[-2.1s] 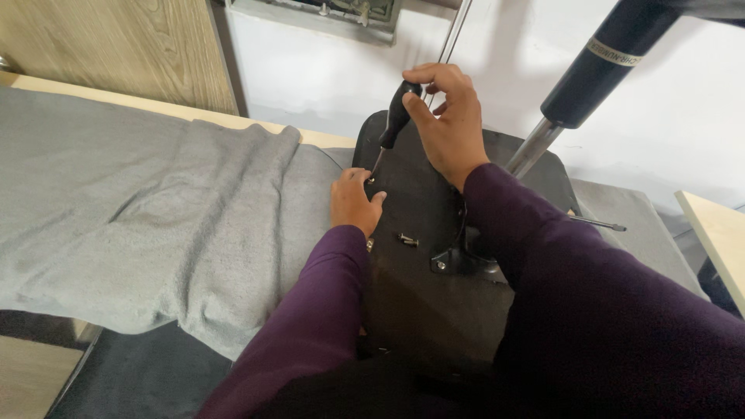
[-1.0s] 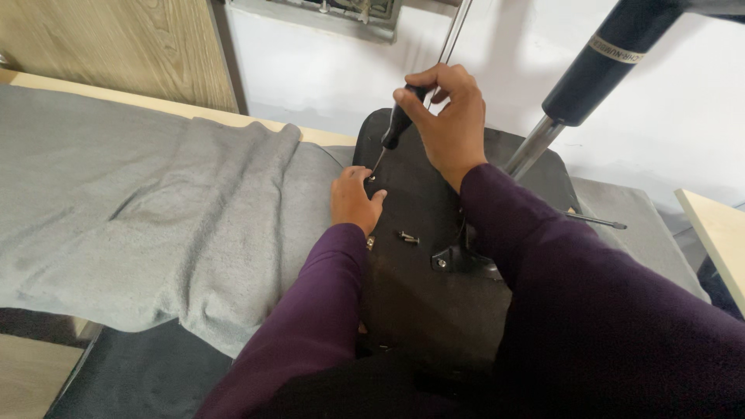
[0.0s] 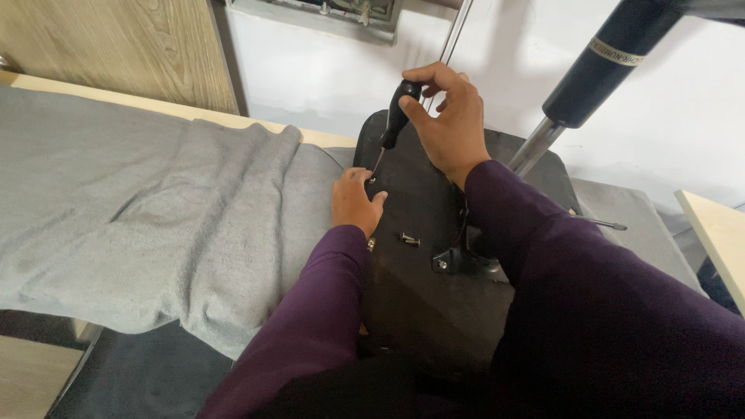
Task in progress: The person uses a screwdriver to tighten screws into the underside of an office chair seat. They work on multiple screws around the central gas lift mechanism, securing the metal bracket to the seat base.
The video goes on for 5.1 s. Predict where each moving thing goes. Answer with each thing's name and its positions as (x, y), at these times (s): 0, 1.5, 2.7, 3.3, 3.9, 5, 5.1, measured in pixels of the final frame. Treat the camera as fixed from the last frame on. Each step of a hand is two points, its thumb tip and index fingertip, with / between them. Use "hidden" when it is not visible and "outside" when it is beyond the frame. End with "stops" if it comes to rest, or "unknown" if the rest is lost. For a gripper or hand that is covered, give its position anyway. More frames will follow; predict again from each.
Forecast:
black-handled screwdriver: (395, 123) (402, 128) (447, 173) (437, 214) (435, 208) (458, 236) (454, 237)
small silver screw: (407, 237) (407, 237) (407, 237) (406, 237) (397, 234) (345, 298) (346, 308)
left hand: (382, 195)/(369, 175) (382, 196)/(369, 176) (404, 227)/(400, 222) (409, 247)/(406, 237) (399, 237)/(400, 227) (354, 312)/(351, 292) (356, 324)/(353, 304)
right hand: (403, 102)/(406, 81) (407, 107)/(425, 94) (451, 177)/(473, 168) (436, 234)/(455, 213) (440, 221)/(456, 201) (470, 214)/(493, 178) (464, 217)/(485, 179)

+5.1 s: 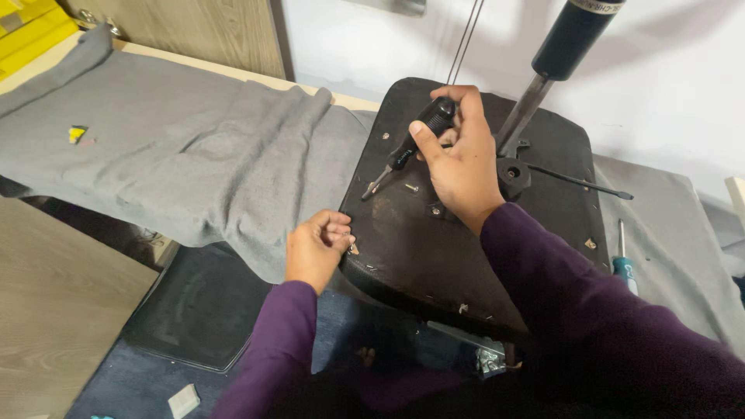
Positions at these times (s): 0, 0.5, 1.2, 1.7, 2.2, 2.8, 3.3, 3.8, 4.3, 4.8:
black-handled screwdriver: (410, 147) (400, 155) (375, 180) (367, 185) (359, 187) (348, 185) (347, 187) (348, 195) (349, 195) (349, 188)
right hand: (416, 128)/(434, 98) (405, 139)/(417, 111) (370, 169)/(374, 136) (365, 180)/(356, 133) (353, 177)/(347, 141) (345, 170)/(333, 138) (345, 164)/(330, 140) (334, 180)/(338, 156) (334, 175)/(342, 155) (346, 164)/(342, 141)

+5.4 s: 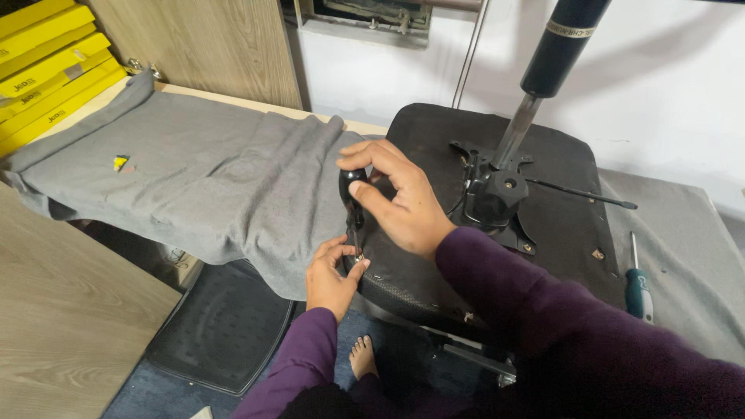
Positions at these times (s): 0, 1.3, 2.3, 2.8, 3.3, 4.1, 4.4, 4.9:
right hand: (356, 190)/(343, 170) (346, 192)/(338, 172) (345, 188)/(352, 171) (342, 203)/(334, 180) (348, 206)/(350, 185) (336, 208)/(347, 186) (347, 195)/(337, 176) (344, 197)/(352, 174)

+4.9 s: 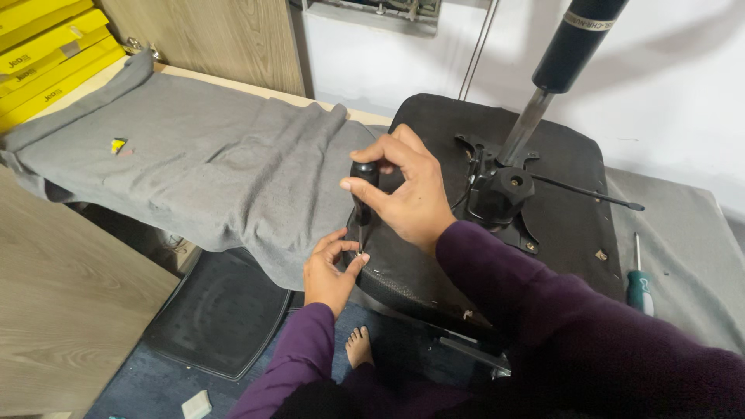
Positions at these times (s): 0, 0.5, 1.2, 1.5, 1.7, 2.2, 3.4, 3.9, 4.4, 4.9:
right hand: (348, 188)/(356, 164) (348, 195)/(335, 170) (354, 188)/(344, 164) (354, 186)/(362, 163) (355, 188)/(366, 165) (352, 190)/(355, 170) (360, 184)/(351, 163) (353, 190)/(349, 168) (344, 194)/(351, 171) (350, 186)/(346, 168)

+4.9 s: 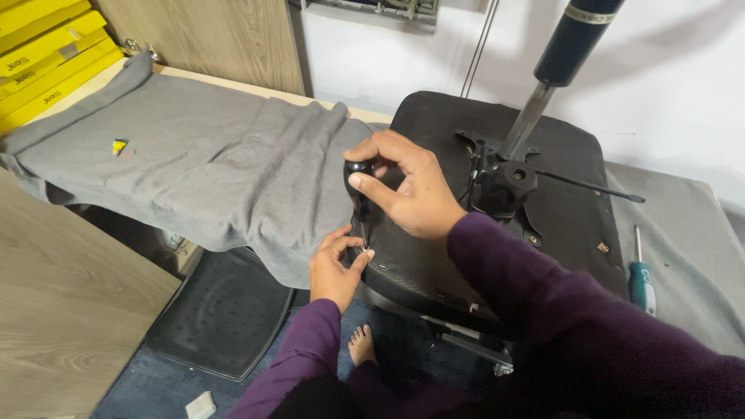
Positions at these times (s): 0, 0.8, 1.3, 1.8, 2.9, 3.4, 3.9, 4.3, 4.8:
right hand: (354, 183)/(350, 165) (355, 183)/(358, 164) (362, 176)/(353, 158) (359, 180)/(364, 160) (354, 178)/(350, 162) (360, 177)/(356, 157) (362, 174)/(365, 160) (363, 178)/(348, 157) (359, 184)/(362, 161)

